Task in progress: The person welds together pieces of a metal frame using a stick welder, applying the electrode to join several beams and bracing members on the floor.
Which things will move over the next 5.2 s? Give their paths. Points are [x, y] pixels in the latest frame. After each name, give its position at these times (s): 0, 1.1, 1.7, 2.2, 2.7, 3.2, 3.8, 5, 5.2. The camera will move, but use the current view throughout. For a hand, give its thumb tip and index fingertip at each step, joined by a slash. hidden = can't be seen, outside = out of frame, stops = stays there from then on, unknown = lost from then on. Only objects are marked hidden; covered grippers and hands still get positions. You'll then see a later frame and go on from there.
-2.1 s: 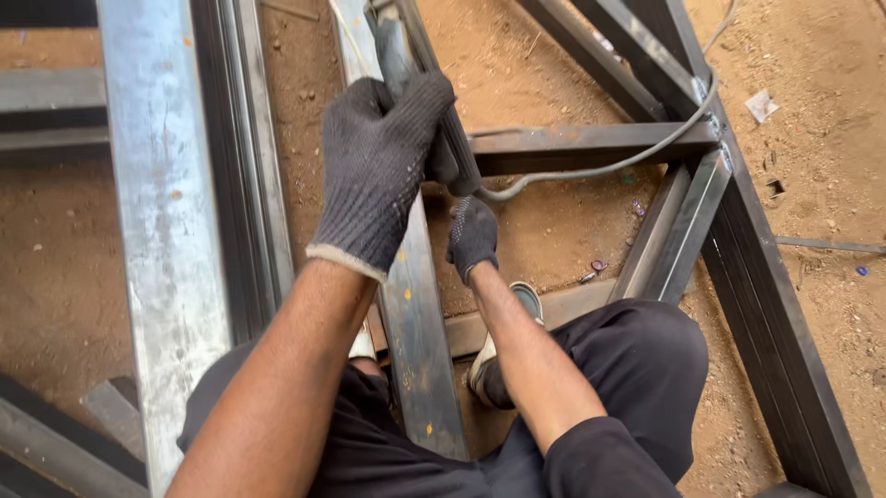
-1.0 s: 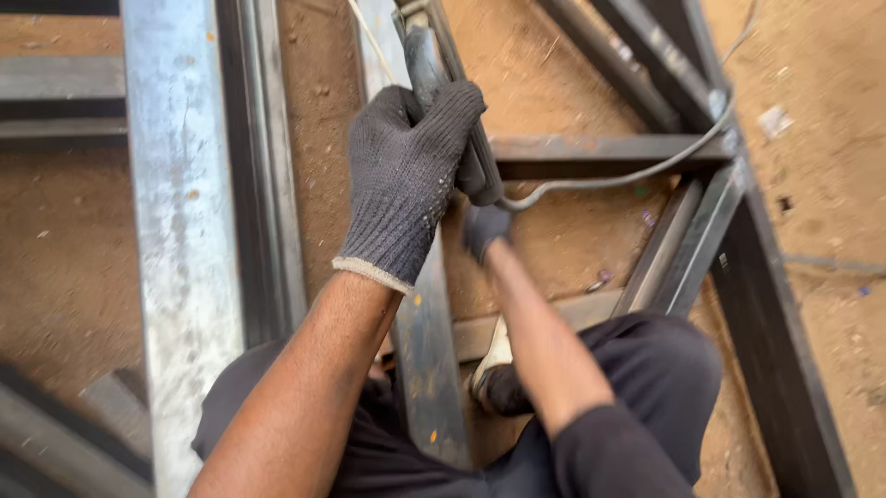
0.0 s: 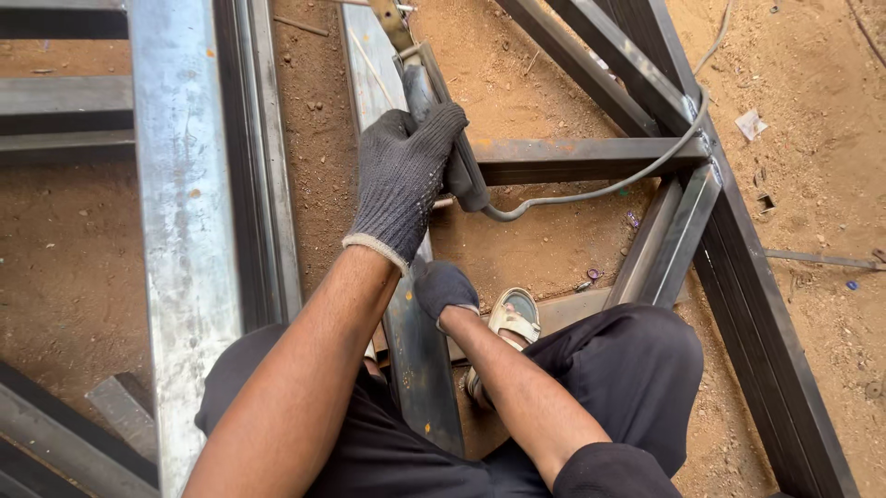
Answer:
welding electrode holder: [432, 104] [485, 171] [468, 181] [467, 183] [462, 179] [463, 184] stops
long welding rod: [374, 72] [452, 223] [479, 211] [479, 195] [484, 194] [491, 198] stops
T-shaped metal chipping hammer: [432, 228] [408, 270] stops
short electrode stub: [360, 3] hidden [414, 162] [416, 168] [410, 165] hidden hidden hidden hidden
gray welding cable: [641, 174] [659, 170] [658, 165] [651, 156] [647, 150] [645, 150] [651, 148] stops
left hand: [458, 105]/[441, 139] [549, 276]/[494, 238] [558, 271]/[510, 236] [553, 266]/[512, 234] [552, 266]/[522, 236] [557, 267]/[525, 234] [552, 264]/[525, 232] [556, 266]/[532, 243] [557, 267]/[533, 242]
right hand: [418, 256]/[427, 276] [502, 208]/[515, 164] [485, 218]/[493, 178] [484, 216]/[490, 181] [485, 219]/[489, 178] [485, 219]/[485, 177] [501, 223]/[494, 185] stops

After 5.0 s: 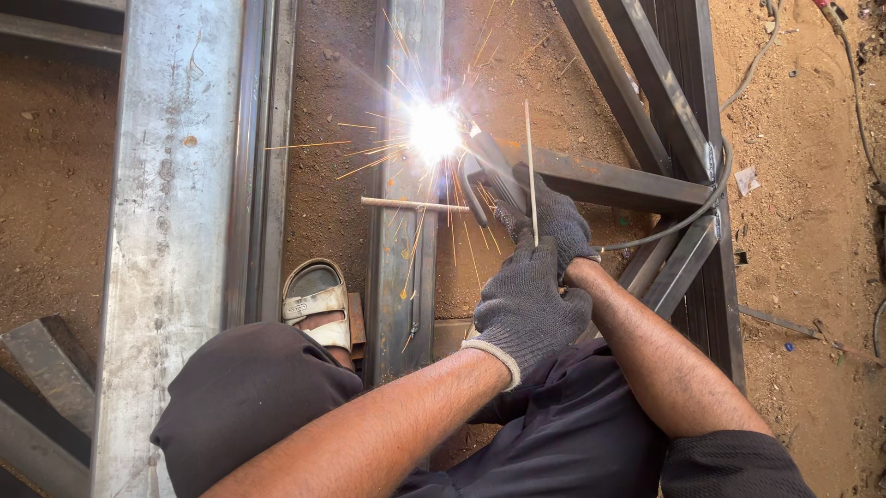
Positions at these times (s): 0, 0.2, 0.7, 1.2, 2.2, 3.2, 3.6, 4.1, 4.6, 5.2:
long welding rod: [533, 202] [535, 203] [534, 204] [531, 205] [532, 206] [531, 204] [532, 208] [532, 210] [537, 215] [539, 219]

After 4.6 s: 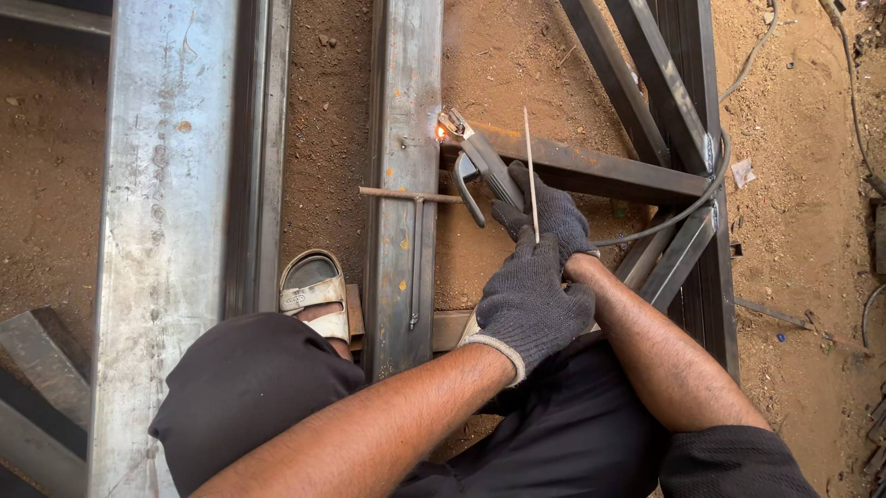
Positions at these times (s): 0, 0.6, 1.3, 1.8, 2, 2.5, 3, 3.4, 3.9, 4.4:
welding electrode holder: [490, 166] [490, 170] [491, 171] [491, 172] [488, 170] [628, 106] [560, 84] [557, 95] [685, 130] [702, 128]
long welding rod: [534, 205] [537, 209] [537, 210] [537, 209] [535, 208] hidden hidden hidden outside outside
short electrode stub: [444, 127] hidden hidden hidden hidden outside outside outside hidden hidden
gray welding cable: [696, 206] [698, 210] [701, 211] [700, 212] [698, 212] [732, 202] [752, 262] [727, 246] [743, 272] [747, 274]
left hand: [582, 300]/[553, 260] [584, 298]/[558, 261] [583, 301]/[555, 261] [582, 301]/[554, 265] [580, 301]/[554, 268] [578, 67]/[555, 71] [579, 74]/[530, 103] [589, 150]/[551, 119] [505, 26]/outside outside
right hand: [495, 212]/[516, 172] [498, 218]/[516, 176] [495, 219]/[516, 177] [497, 219]/[517, 178] [506, 220]/[523, 186] [621, 144]/[619, 121] [553, 184]/[542, 134] [489, 187]/[488, 156] [601, 148]/[605, 136] [668, 162]/[638, 157]

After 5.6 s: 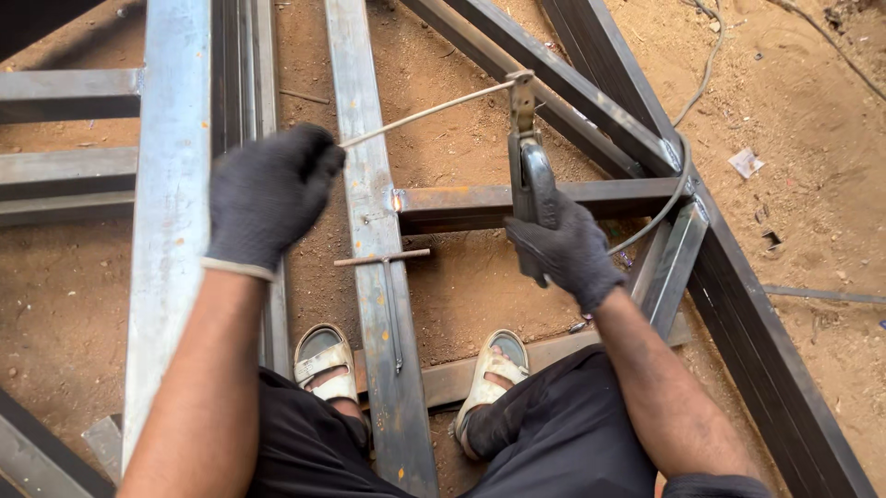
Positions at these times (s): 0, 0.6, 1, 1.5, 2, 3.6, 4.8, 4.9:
welding electrode holder: [529, 173] [527, 171] [551, 138] [486, 200] [486, 184] [486, 200] [512, 142] [554, 128]
long welding rod: [363, 138] [396, 171] [222, 130] [300, 167] [319, 188] [249, 142] [419, 50] [468, 15]
gray welding cable: [670, 205] [672, 212] [688, 186] [663, 209] [656, 205] [667, 213] [642, 154] [683, 127]
left hand: [340, 158]/[326, 159] [382, 189]/[364, 192] [268, 134]/[266, 149] [334, 164]/[310, 170] [376, 168]/[353, 179] [339, 139]/[307, 144] unknown
right hand: [508, 223]/[522, 207] [501, 215]/[507, 179] [532, 177]/[559, 149] [480, 246]/[482, 215] [472, 228]/[479, 208] [473, 247]/[488, 217] [503, 169]/[505, 169] [531, 140]/[531, 146]

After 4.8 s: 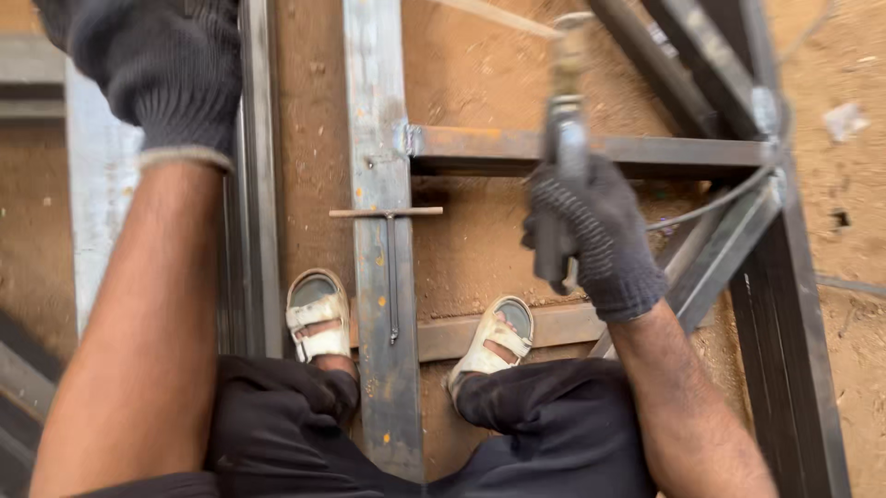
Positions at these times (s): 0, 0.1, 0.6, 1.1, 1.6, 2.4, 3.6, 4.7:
welding electrode holder: [565, 145] [623, 135] [724, 31] [879, 7] outside hidden hidden hidden
long welding rod: [464, 7] outside outside outside outside hidden outside hidden
T-shaped metal chipping hammer: [390, 249] [390, 249] [353, 177] outside outside outside outside hidden
gray welding cable: [734, 194] [802, 168] outside outside outside outside outside outside
right hand: [548, 181]/[548, 174] [590, 149]/[586, 150] [708, 29]/[681, 53] outside/[812, 40] outside unknown

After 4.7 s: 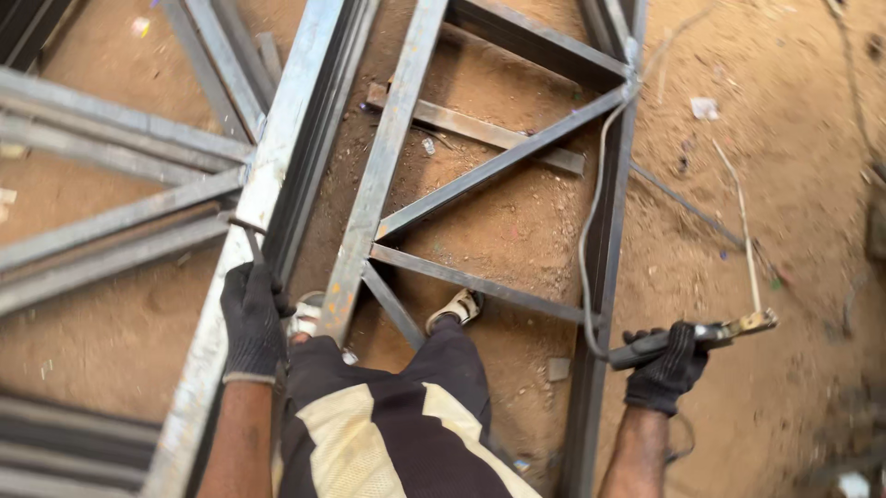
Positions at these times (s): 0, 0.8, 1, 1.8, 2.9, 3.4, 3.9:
welding electrode holder: [695, 340] outside [524, 379] [441, 281] [445, 307] [438, 309] [482, 313]
long welding rod: [743, 221] [626, 418] [533, 277] [380, 206] [384, 237] [378, 239] [456, 257]
T-shaped metal chipping hammer: [255, 252] [202, 217] [225, 223] [398, 204] [411, 233] [395, 245] [389, 218]
gray welding cable: [590, 221] [583, 281] [599, 256] [584, 283] [505, 346] [520, 331] [519, 319]
left hand: [261, 266]/[270, 272] [208, 222]/[212, 231] [238, 243]/[234, 257] [408, 214]/[397, 214] [418, 247]/[397, 239] [410, 250]/[396, 247] [396, 227]/[390, 229]
right hand: [683, 329]/[689, 331] [554, 495]/outside [486, 378]/[511, 386] [451, 274]/[435, 279] [425, 320]/[448, 297] [419, 320]/[436, 296] [462, 314]/[482, 301]

